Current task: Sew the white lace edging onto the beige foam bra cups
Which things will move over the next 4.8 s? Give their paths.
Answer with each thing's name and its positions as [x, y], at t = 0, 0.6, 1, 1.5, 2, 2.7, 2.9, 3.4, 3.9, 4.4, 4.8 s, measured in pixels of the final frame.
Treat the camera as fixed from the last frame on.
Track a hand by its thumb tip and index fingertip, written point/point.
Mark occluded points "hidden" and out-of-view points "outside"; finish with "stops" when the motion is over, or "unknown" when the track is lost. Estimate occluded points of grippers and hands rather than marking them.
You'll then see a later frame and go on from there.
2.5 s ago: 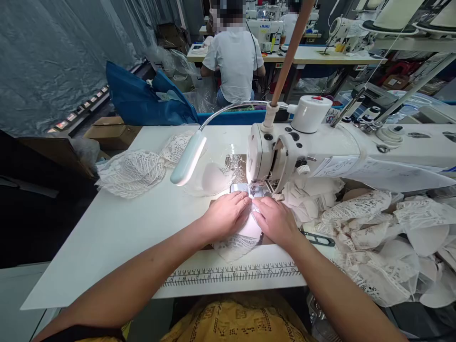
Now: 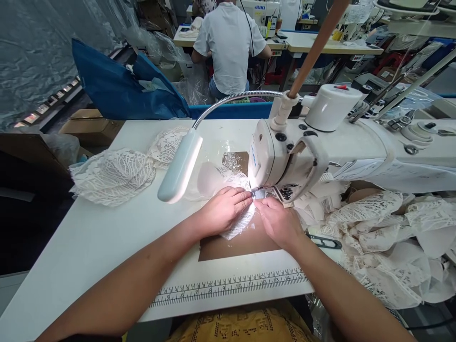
beige foam bra cup with white lace: [234, 207] [232, 196] [233, 192] [232, 193] [233, 191] [231, 191] [231, 191] [231, 191] [231, 189] [230, 186] [227, 182]
left hand: [245, 208]/[255, 201] [243, 208]/[251, 199] [244, 208]/[238, 213] [244, 218]/[252, 207] [245, 219]/[251, 204] [240, 217]/[253, 213] [240, 218]/[254, 215] [239, 217]/[253, 214] [244, 213]/[253, 205] [243, 211]/[253, 204] [240, 203]/[252, 200]
right hand: [265, 210]/[254, 203] [265, 209]/[252, 198] [265, 210]/[254, 201] [266, 215]/[253, 208] [267, 212]/[254, 201] [270, 220]/[254, 218] [270, 220]/[254, 218] [270, 218]/[254, 214] [269, 219]/[255, 215] [269, 216]/[255, 209] [267, 210]/[253, 200]

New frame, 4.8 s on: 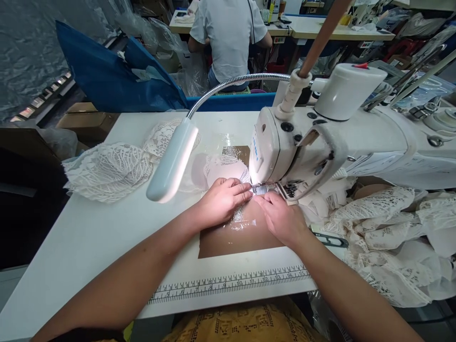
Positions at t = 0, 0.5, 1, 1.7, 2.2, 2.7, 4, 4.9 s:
beige foam bra cup with white lace: [227, 178] [226, 176] [238, 206] [235, 205] [232, 200] [231, 199] [227, 191] [222, 183]
left hand: [241, 200]/[253, 196] [240, 198]/[251, 190] [249, 216]/[249, 209] [249, 220]/[252, 210] [252, 219]/[252, 220] [254, 219]/[256, 213] [248, 205]/[254, 197] [240, 195]/[245, 185]
right hand: [269, 207]/[254, 196] [269, 208]/[254, 198] [273, 208]/[260, 199] [268, 219]/[261, 217] [265, 218]/[259, 212] [265, 220]/[263, 223] [267, 213]/[258, 209] [267, 210]/[254, 198]

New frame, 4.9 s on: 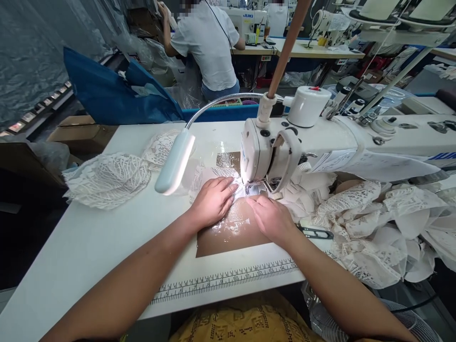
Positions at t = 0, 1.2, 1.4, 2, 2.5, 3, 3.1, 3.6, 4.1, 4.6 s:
beige foam bra cup with white lace: [217, 186] [225, 235] [226, 242] [227, 258] [222, 252] [226, 262] [226, 265] [229, 263] [233, 262] [235, 266]
dark metal thread snips: [316, 233] [312, 238] [308, 240] [245, 222] [244, 224] [243, 227] [241, 230] [241, 228] [245, 223] [248, 232]
left hand: [233, 197]/[238, 187] [225, 216]/[227, 197] [226, 221]/[230, 211] [239, 230]/[234, 230] [232, 225]/[231, 229] [238, 234]/[219, 240] [239, 235]/[220, 240] [234, 240]/[239, 232] [223, 228]/[236, 212] [229, 246]/[234, 239]
right hand: [259, 209]/[246, 199] [320, 243]/[304, 230] [310, 243]/[295, 227] [238, 219]/[240, 225] [246, 226]/[239, 217] [241, 228]/[238, 227] [239, 232]/[236, 228] [237, 232]/[233, 223] [235, 229]/[237, 217] [241, 233]/[243, 234]

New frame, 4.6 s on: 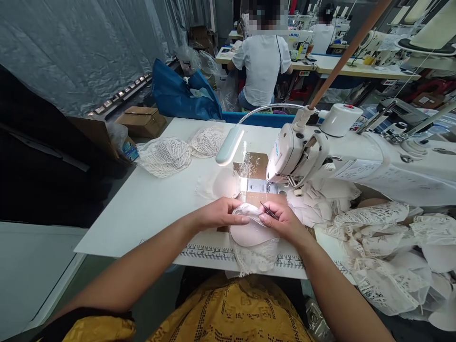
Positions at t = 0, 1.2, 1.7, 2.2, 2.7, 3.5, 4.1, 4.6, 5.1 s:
beige foam bra cup with white lace: [253, 237] [255, 236] [258, 236] [255, 236] [277, 247] [270, 241] stops
beige foam bra cup with white lace: [222, 183] [222, 183] [222, 183] [229, 186] [222, 210] [230, 214] [230, 218] [232, 222] [230, 217]
dark metal thread snips: [269, 211] [269, 209] [265, 213] [270, 213] [275, 210] [260, 200] stops
left hand: [250, 220]/[253, 220] [262, 214]/[263, 218] [261, 215]/[251, 224] [242, 188]/[240, 186] [241, 193]/[241, 195] [250, 203]/[249, 207] [253, 207]/[238, 213] [243, 215]/[248, 211] [241, 203]/[245, 200]
right hand: [260, 216]/[260, 218] [264, 211]/[261, 208] [260, 214]/[256, 214] [257, 215]/[257, 202] [269, 213]/[266, 216] [258, 199]/[252, 196] [252, 206]/[250, 206] [252, 205]/[252, 206] [247, 205]/[250, 206]

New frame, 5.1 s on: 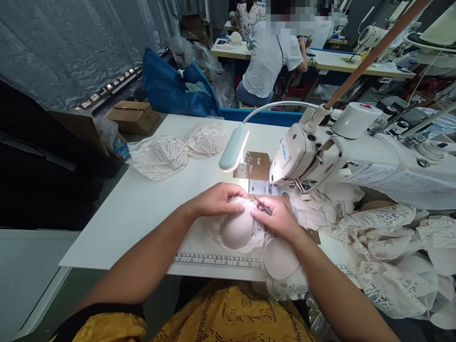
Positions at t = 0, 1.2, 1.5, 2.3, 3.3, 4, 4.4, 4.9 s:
beige foam bra cup with white lace: [283, 263] [283, 263] [283, 263] [251, 258] hidden hidden hidden hidden
beige foam bra cup with white lace: [237, 228] [238, 231] [238, 235] [208, 246] hidden hidden hidden hidden
dark metal thread snips: [263, 206] [260, 205] [259, 206] [291, 226] [275, 242] [320, 261] [319, 258] [321, 247]
beige foam bra cup with loose lace: hidden hidden hidden hidden hidden [337, 197] [392, 222] [260, 255]
left hand: [246, 209]/[249, 205] [258, 210]/[253, 215] [260, 215]/[248, 219] [207, 231]/[215, 224] [213, 179]/[212, 162] [337, 185]/[348, 177] [375, 240]/[412, 241] [261, 222]/[249, 225]
right hand: [251, 211]/[254, 211] [258, 208]/[256, 208] [254, 208]/[254, 210] [280, 228]/[276, 231] [280, 244]/[272, 241] [321, 265]/[316, 263] [312, 262]/[309, 251] [322, 251]/[314, 237]

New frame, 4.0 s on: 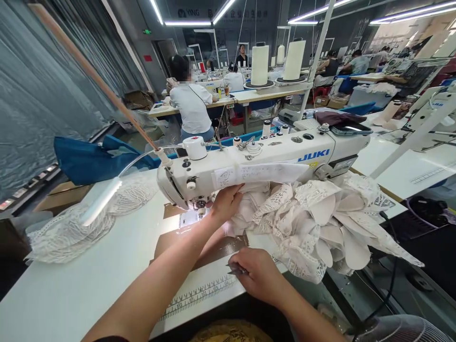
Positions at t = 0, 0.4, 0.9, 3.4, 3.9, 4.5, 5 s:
dark metal thread snips: [238, 270] [236, 267] [232, 255] [238, 249] stops
beige foam bra cup with loose lace: [246, 201] [248, 211] [165, 295] [60, 308] stops
bra cup covered in white lace: hidden hidden hidden [151, 318] [166, 314] [165, 287] [161, 281]
left hand: [240, 193]/[248, 183] [236, 231]/[247, 221] [145, 261]/[148, 269] unknown
right hand: [242, 273]/[234, 274] [229, 275]/[229, 264] [232, 260]/[224, 249] [168, 304]/[173, 299] [162, 307]/[176, 286] [177, 270]/[185, 279] [181, 261]/[187, 266]

